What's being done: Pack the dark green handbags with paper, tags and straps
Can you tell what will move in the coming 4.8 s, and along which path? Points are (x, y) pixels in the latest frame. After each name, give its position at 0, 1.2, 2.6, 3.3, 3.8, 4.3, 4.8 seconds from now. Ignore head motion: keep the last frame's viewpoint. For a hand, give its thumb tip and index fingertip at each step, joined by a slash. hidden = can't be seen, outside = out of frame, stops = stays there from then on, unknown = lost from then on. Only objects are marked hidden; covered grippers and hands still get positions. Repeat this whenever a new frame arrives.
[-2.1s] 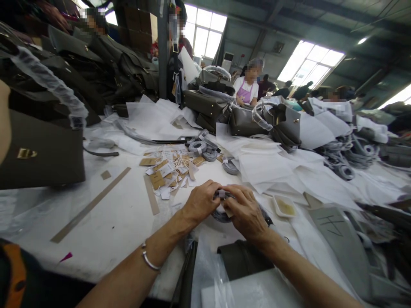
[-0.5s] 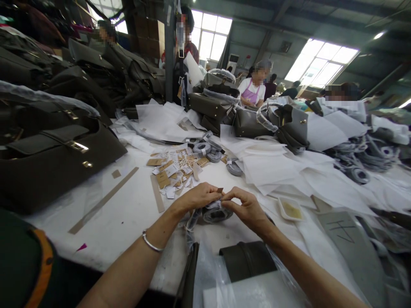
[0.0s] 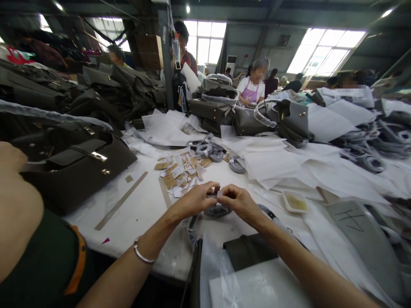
coiled strap in plastic wrap: (217, 206) (221, 209) (215, 222) (217, 218) (219, 213) (218, 212) (216, 213)
left hand: (216, 200)/(221, 193) (216, 212)/(217, 203) (214, 205)/(215, 203) (214, 205)/(217, 204) (219, 204)/(215, 203) stops
right hand: (218, 197)/(222, 198) (216, 202)/(217, 203) (220, 211)/(219, 208) (223, 206)/(218, 204) outside outside outside

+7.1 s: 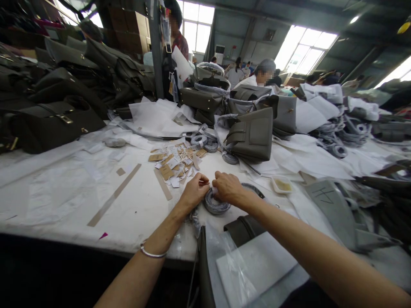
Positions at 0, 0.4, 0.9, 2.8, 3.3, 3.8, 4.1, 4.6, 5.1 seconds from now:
coiled strap in plastic wrap: (216, 201) (225, 187) (229, 186) hidden hidden hidden hidden hidden hidden
dark green handbag wrapped in paper and foam: (252, 261) (252, 261) (252, 261) outside outside hidden hidden hidden hidden
dark green handbag with gold clasp: (249, 135) (249, 135) (249, 135) (249, 135) (249, 135) (249, 135) (248, 141) (258, 131) (220, 216)
left hand: (207, 186)/(208, 182) (210, 180)/(207, 178) (210, 180)/(207, 180) (361, 177)/(351, 161) (255, 189)/(254, 186) (252, 193)/(257, 193) (256, 196)/(255, 196) (254, 193)/(255, 193) (275, 294)/(269, 281)
right hand: (216, 190)/(217, 188) (226, 182)/(222, 178) (283, 212)/(280, 217) outside unknown

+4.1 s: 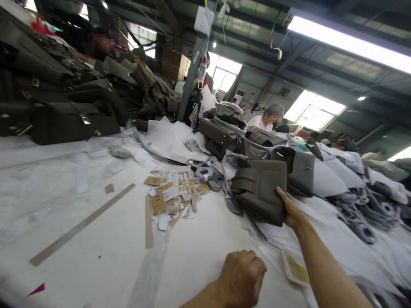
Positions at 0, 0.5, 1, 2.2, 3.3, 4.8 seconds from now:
dark green handbag with gold clasp: (260, 192) (276, 188) outside (224, 297) (230, 301) (227, 279)
left hand: (262, 279)/(262, 278) (261, 274)/(262, 274) outside outside outside/(212, 285) (214, 299)/(231, 283)
right hand: (272, 188)/(266, 190) (292, 186)/(303, 179) outside outside outside/(205, 278) (225, 298)/(211, 286)

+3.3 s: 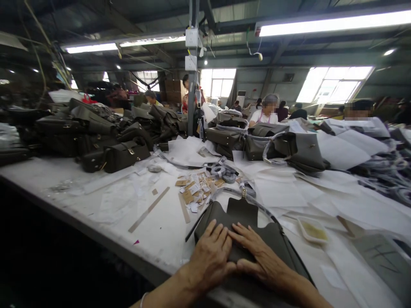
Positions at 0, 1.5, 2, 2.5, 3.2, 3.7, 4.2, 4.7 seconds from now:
dark green handbag with gold clasp: (247, 241) (244, 227) (243, 230) (241, 232) (243, 245) (238, 248) (244, 246) (246, 243)
white packing paper sheet: hidden hidden (270, 176) (235, 174) (240, 223) (241, 234) (242, 240) (245, 238)
left hand: (239, 264)/(234, 236) (239, 247)/(248, 234) unknown
right hand: (237, 267)/(229, 233) (242, 239)/(232, 233) (254, 171)/(248, 169) (262, 195)/(254, 196) (245, 264)/(240, 229) (251, 257)/(236, 243) (234, 285)/(236, 247) (252, 244)/(246, 239)

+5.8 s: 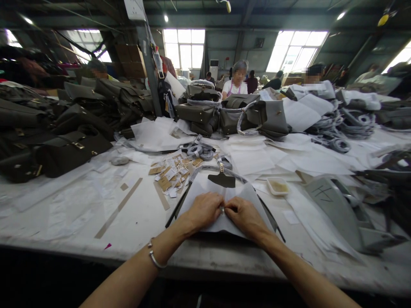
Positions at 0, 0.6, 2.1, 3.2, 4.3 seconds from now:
left hand: (219, 210)/(222, 208) (216, 206)/(219, 208) (225, 215)/(226, 216) (229, 223)/(220, 230) (208, 232)/(223, 219)
right hand: (228, 209)/(226, 214) (224, 201)/(222, 205) (224, 206)/(224, 209) (224, 215)/(222, 216) (226, 214)/(221, 215)

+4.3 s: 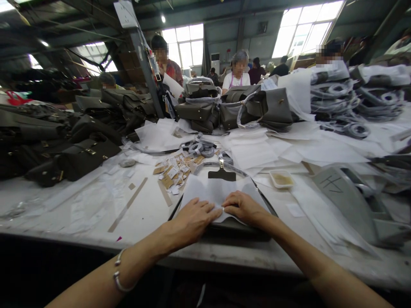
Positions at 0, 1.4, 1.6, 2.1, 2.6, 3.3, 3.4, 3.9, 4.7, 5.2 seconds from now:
left hand: (206, 227)/(221, 213) (221, 217)/(219, 219) (221, 216)/(225, 206) (230, 230)/(226, 200) (229, 236)/(235, 209) (230, 236)/(235, 211) (228, 227)/(235, 211) (233, 219)/(238, 206) (216, 203)/(219, 199) (218, 199)/(217, 197)
right hand: (225, 209)/(220, 211) (222, 221)/(222, 218) (221, 222)/(224, 220) (231, 241)/(225, 200) (261, 183)/(257, 177) (250, 161)/(254, 164) (233, 157)/(238, 160) (190, 165)/(191, 167) (220, 188)/(220, 192) (221, 190)/(223, 194)

